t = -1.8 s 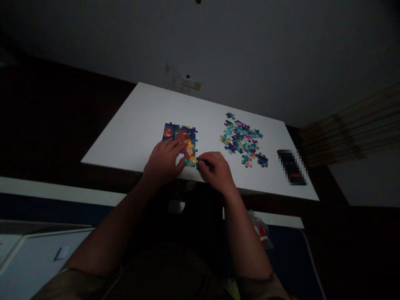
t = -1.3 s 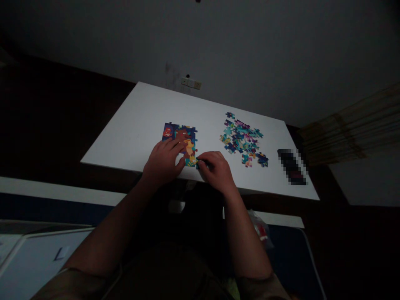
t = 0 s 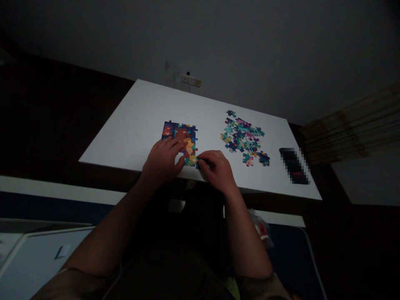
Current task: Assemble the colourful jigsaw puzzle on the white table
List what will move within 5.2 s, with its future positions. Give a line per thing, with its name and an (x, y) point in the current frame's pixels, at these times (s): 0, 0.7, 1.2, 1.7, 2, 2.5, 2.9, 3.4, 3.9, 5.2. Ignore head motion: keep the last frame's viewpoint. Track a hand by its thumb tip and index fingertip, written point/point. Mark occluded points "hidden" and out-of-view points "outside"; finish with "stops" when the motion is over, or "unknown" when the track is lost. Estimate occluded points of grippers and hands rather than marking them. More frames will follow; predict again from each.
teal and purple jigsaw piece: (202, 163) (203, 163) (202, 163) (202, 164) (202, 164) (202, 164) (202, 163) (202, 165) (209, 156) (218, 150)
left hand: (182, 156)/(188, 145) (182, 156)/(187, 147) (182, 156)/(187, 146) (183, 155)/(188, 147) (183, 155)/(188, 147) (183, 156)/(189, 147) (182, 156)/(188, 147) (182, 156)/(188, 147) (181, 156)/(189, 146) (168, 152)/(177, 144)
right hand: (200, 161)/(195, 161) (199, 161)/(196, 161) (200, 161)/(196, 161) (200, 161)/(196, 160) (200, 161)/(196, 160) (200, 161)/(196, 160) (200, 161)/(196, 160) (202, 172)/(194, 154) (206, 159)/(207, 154) (214, 151)/(219, 145)

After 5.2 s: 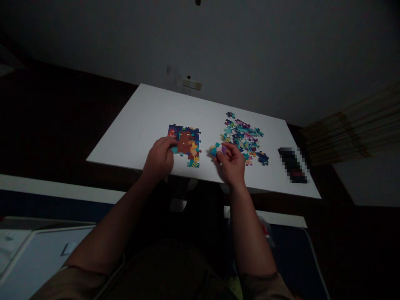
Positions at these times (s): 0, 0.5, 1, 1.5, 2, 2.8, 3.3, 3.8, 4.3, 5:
teal and purple jigsaw piece: (217, 150) (206, 160) (205, 160) (208, 161) stops
blue patterned jigsaw piece: hidden hidden hidden hidden hidden hidden (252, 152) (260, 153) (270, 154) (186, 160)
left hand: (170, 153)/(179, 145) (178, 154)/(185, 148) (165, 144)/(173, 141) (187, 159)/(190, 145) (187, 157)/(189, 145) (186, 158)/(189, 145) (185, 158)/(189, 144) (183, 157)/(187, 144) (176, 156)/(183, 142) (176, 156)/(182, 147)
right hand: (214, 151)/(219, 146) (206, 161)/(199, 156) (202, 160)/(196, 158) (228, 162)/(224, 159) (266, 171)/(260, 163) (262, 168)/(259, 161) (250, 150)/(253, 148) unknown

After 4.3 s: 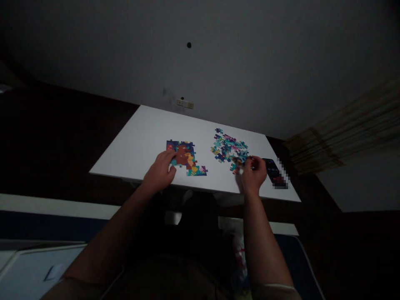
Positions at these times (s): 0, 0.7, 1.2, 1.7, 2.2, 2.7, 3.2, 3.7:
blue patterned jigsaw piece: (253, 163) (181, 171) stops
left hand: (172, 167)/(178, 154) (172, 167)/(178, 158) (182, 176)/(188, 163) (183, 175)/(189, 163) (183, 173)/(188, 162) (183, 173)/(187, 164) (180, 171)/(186, 165) (178, 170)/(184, 164)
right hand: (247, 160)/(247, 157) (187, 170)/(183, 167) (199, 173)/(193, 169) (196, 173)/(192, 168) (196, 173)/(192, 168) (196, 173)/(192, 168) (195, 173)/(191, 168) (239, 151)/(234, 147)

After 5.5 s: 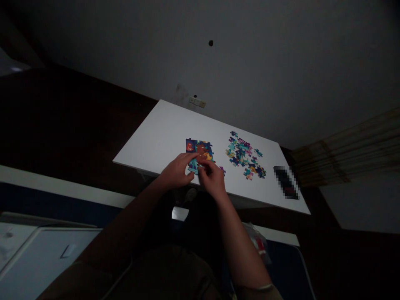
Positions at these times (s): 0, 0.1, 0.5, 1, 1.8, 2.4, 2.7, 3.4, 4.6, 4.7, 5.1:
left hand: (191, 172)/(200, 156) (191, 171)/(200, 156) (190, 167)/(200, 161) (191, 166)/(200, 161) (193, 167)/(195, 165) (193, 166)/(199, 157) (188, 163)/(196, 158) (192, 165)/(196, 157) stops
right hand: (199, 168)/(198, 164) (200, 167)/(200, 162) (195, 171)/(192, 167) (198, 171)/(195, 165) (200, 169)/(197, 168) (200, 169)/(195, 168) (200, 169)/(195, 169) (200, 170)/(194, 170) stops

